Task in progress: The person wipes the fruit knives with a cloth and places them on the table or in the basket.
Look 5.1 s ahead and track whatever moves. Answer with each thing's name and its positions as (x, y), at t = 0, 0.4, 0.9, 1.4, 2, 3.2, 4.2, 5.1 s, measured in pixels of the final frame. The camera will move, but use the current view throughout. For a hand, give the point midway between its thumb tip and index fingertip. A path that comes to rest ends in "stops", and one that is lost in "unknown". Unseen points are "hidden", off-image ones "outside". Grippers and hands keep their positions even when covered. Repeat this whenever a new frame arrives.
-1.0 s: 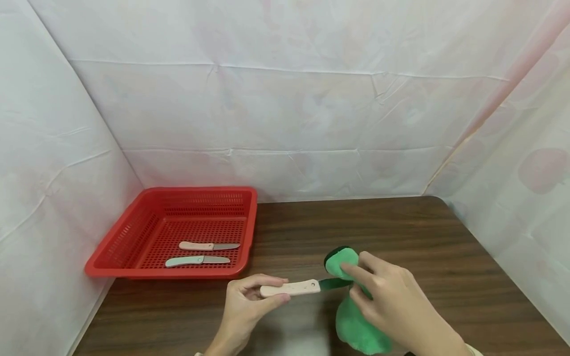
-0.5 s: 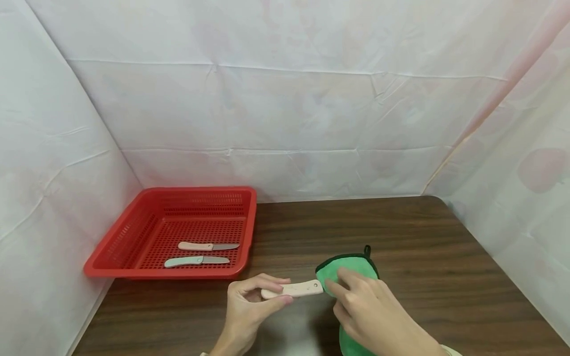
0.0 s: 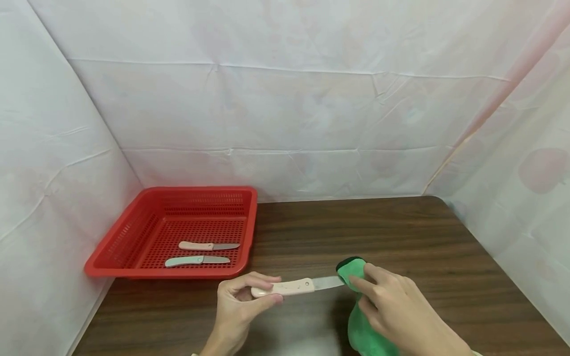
fruit knife with pale pink handle: (298, 287) (300, 289) (308, 292) (310, 294) (300, 293) (309, 293) (300, 293) (305, 294)
green cloth with black trim: (360, 314) (359, 312) (356, 309) (351, 282) (360, 315) (355, 302) (360, 315) (352, 312)
left hand: (275, 296) (276, 298) (282, 299) (285, 304) (274, 303) (285, 302) (274, 304) (278, 304)
right hand: (360, 295) (359, 290) (354, 282) (336, 304) (361, 299) (343, 292) (356, 297) (348, 289)

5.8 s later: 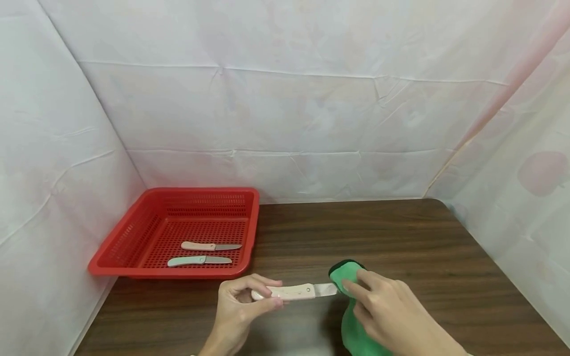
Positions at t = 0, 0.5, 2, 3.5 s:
fruit knife with pale pink handle: (299, 292) (298, 292) (307, 289) (270, 253)
green cloth with black trim: (353, 314) (354, 316) (353, 290) (390, 282)
left hand: (274, 303) (273, 301) (279, 298) (244, 256)
right hand: (349, 297) (354, 296) (342, 300) (392, 257)

